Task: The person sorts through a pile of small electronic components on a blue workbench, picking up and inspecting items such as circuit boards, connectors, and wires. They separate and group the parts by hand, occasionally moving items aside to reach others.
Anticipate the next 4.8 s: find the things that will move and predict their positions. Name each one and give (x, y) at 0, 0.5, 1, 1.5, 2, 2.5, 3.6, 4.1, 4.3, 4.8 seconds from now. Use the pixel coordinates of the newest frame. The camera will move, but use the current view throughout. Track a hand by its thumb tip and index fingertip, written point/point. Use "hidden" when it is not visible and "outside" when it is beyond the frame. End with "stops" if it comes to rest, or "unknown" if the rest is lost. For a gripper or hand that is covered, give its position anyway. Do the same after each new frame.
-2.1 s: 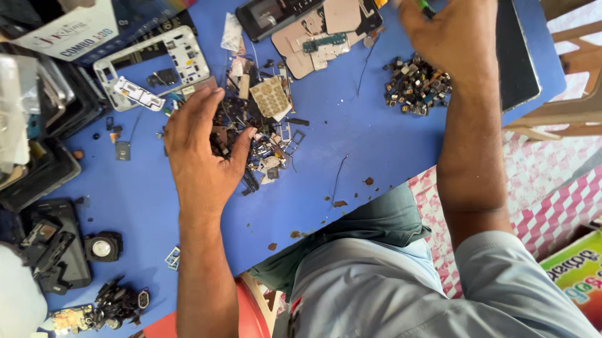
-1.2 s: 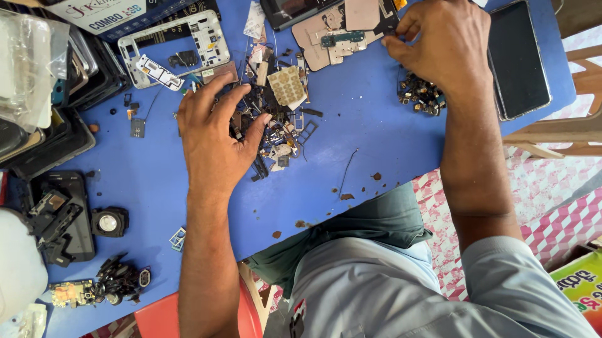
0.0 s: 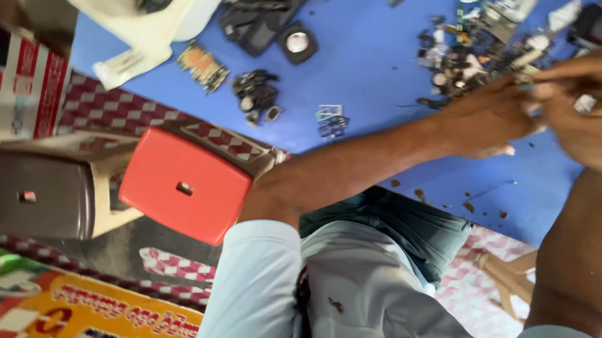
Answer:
coin motor with orange flex cable: hidden hidden hidden (326, 94) (394, 77) (365, 79) stops
small round black component: hidden hidden hidden hidden hidden hidden (447, 83) (464, 62) (393, 91) (366, 89)
left hand: (498, 154)/(520, 130) (527, 189)/(551, 167) (498, 240)/(520, 219) (524, 270)/(558, 252) (513, 253)/(532, 242) (510, 253)/(526, 240) (507, 241)/(519, 237) (504, 241)/(520, 238) (506, 247)/(522, 239) (518, 244)/(514, 237)
right hand: (535, 80)/(535, 73) (377, 100)/(371, 85) (413, 85)/(397, 70) (358, 85)/(343, 73) (412, 67)/(396, 62) (463, 45)/(470, 36) (451, 90)/(451, 77) (462, 70)/(465, 59) (392, 97)/(383, 82) (501, 77)/(496, 62)

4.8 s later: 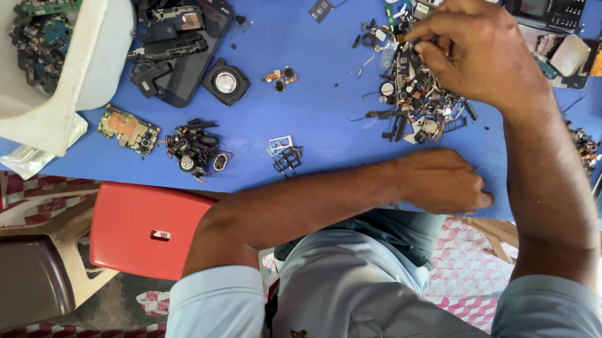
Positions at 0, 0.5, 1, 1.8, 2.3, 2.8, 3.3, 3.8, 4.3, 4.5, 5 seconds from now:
beige dotted keypad membrane: hidden hidden hidden (500, 50) (505, 52) (500, 53) (491, 54) (459, 54) (471, 56) (472, 57) (476, 60)
tiny silver component: hidden hidden hidden (374, 18) (369, 22) (374, 25) (373, 9) (228, 41) (263, 86) hidden hidden
left hand: (469, 207)/(465, 200) (471, 208)/(468, 197) (469, 197)/(474, 187) (363, 18)/(372, 6) (360, 21)/(364, 14) (375, 27)/(372, 16) (376, 7)/(375, 6) (224, 46)/(222, 39) (266, 63)/(268, 49) (327, 39)/(332, 8) (344, 19)/outside
right hand: (422, 49)/(414, 35) (395, 82)/(404, 37) (406, 62)/(418, 50) (478, 58)/(494, 33) (479, 63)/(499, 32) (479, 67)/(499, 28) (477, 66)/(496, 28) (456, 65)/(472, 38) (447, 68)/(467, 30) (425, 97)/(442, 43) (450, 90)/(462, 65)

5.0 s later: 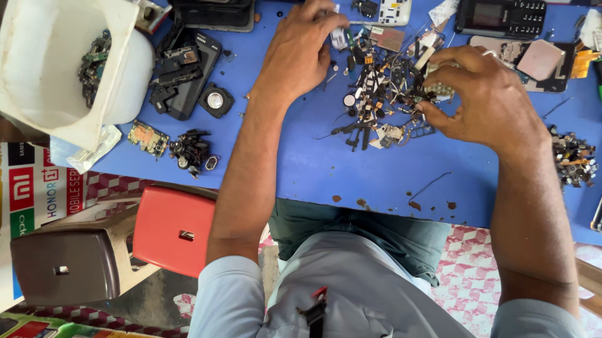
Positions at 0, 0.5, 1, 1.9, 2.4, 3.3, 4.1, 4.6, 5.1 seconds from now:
white phone midframe: (378, 8) (378, 8) (378, 8) (378, 8) (378, 8) outside (405, 38) hidden hidden
small white plastic phone insert: (338, 36) (343, 49) (351, 29) hidden hidden hidden hidden hidden hidden
narrow teal circuit board: (512, 65) (512, 65) (512, 65) (512, 65) (512, 65) (512, 65) (512, 65) (512, 65) (496, 51)
left hand: (322, 54)/(345, 25) (316, 59)/(327, 24) (339, 39)/(339, 30) (348, 50)/(353, 19) (331, 36)/(337, 27) outside (354, 19)/(357, 1) (336, 56)/(337, 4) (328, 37)/(343, 15)
right hand: (424, 107)/(429, 84) (424, 98)/(442, 76) (426, 95)/(438, 71) unknown

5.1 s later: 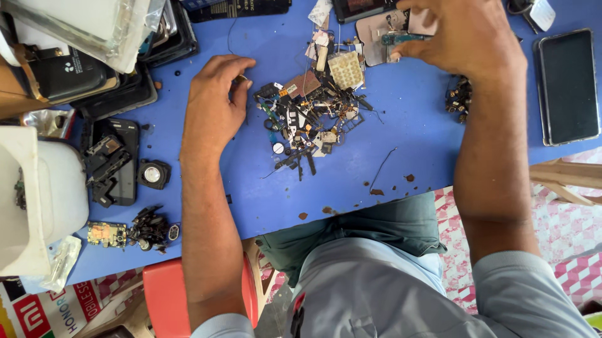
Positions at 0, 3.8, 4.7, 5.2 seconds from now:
pink and grey square plate: (422, 21) (405, 37) hidden hidden
left hand: (249, 81)/(253, 59) (261, 79)/(265, 73) (268, 94)/(268, 75) (270, 91)/(268, 75)
right hand: (406, 49)/(419, 7) (413, 37)/(425, 38) unknown

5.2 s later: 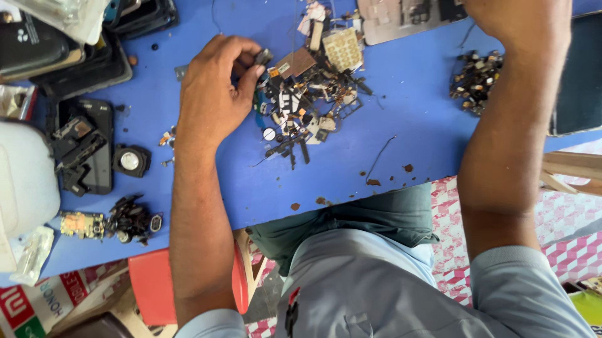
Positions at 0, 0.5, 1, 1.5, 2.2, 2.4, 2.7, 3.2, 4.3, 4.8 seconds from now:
beige dotted keypad membrane: (342, 50) (342, 50) (337, 47) (316, 80) (344, 65) (348, 64) (365, 50) hidden hidden hidden
small silver and black module: (262, 58) (266, 38) hidden hidden hidden hidden hidden hidden hidden hidden
small white square sheet: hidden hidden hidden (321, 83) (320, 75) (342, 69) (365, 83) stops
left hand: (261, 68)/(258, 50) (265, 44)/(260, 24) (309, 83)/(288, 43) (288, 87)/(275, 49) (288, 82)/(294, 49) (306, 92)/(304, 47) (302, 96)/(306, 51) (313, 86)/(309, 52) (314, 77)/(308, 68) (301, 68)/(296, 75)

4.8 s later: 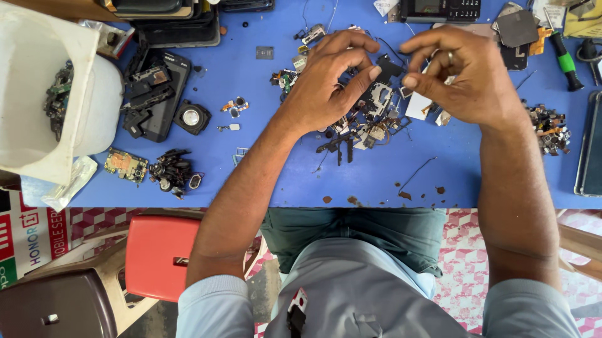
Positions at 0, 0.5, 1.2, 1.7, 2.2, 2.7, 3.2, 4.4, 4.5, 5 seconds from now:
black phone board cover with metal shield: (383, 84) (390, 65) (393, 41) outside hidden hidden hidden hidden hidden hidden
cream rectangular strip: (354, 55) (354, 55) (354, 55) (354, 55) (354, 55) (345, 53) (353, 37) outside (236, 2) hidden
pile of mixed phone components: (359, 127) (359, 127) (359, 127) (359, 127) (359, 127) (359, 127) (359, 127) (363, 106) (364, 110) (348, 124)
left hand: (378, 74)/(366, 79) (375, 62)/(373, 67) (367, 61)/(368, 34) (357, 53)/(358, 18) (361, 93)/(352, 27) (343, 62)/(352, 39) (344, 47)/outside (226, 12)/outside (223, 14)/outside (307, 32)/(320, 16)
right hand: (409, 78)/(412, 60) (416, 60)/(421, 43) (415, 51)/(421, 16) outside (420, 47)/(430, 1) (421, 83)/(417, 65) (443, 66)/(446, 47) (324, 65)/(312, 7) (329, 95)/(317, 39) (341, 94)/(349, 28)

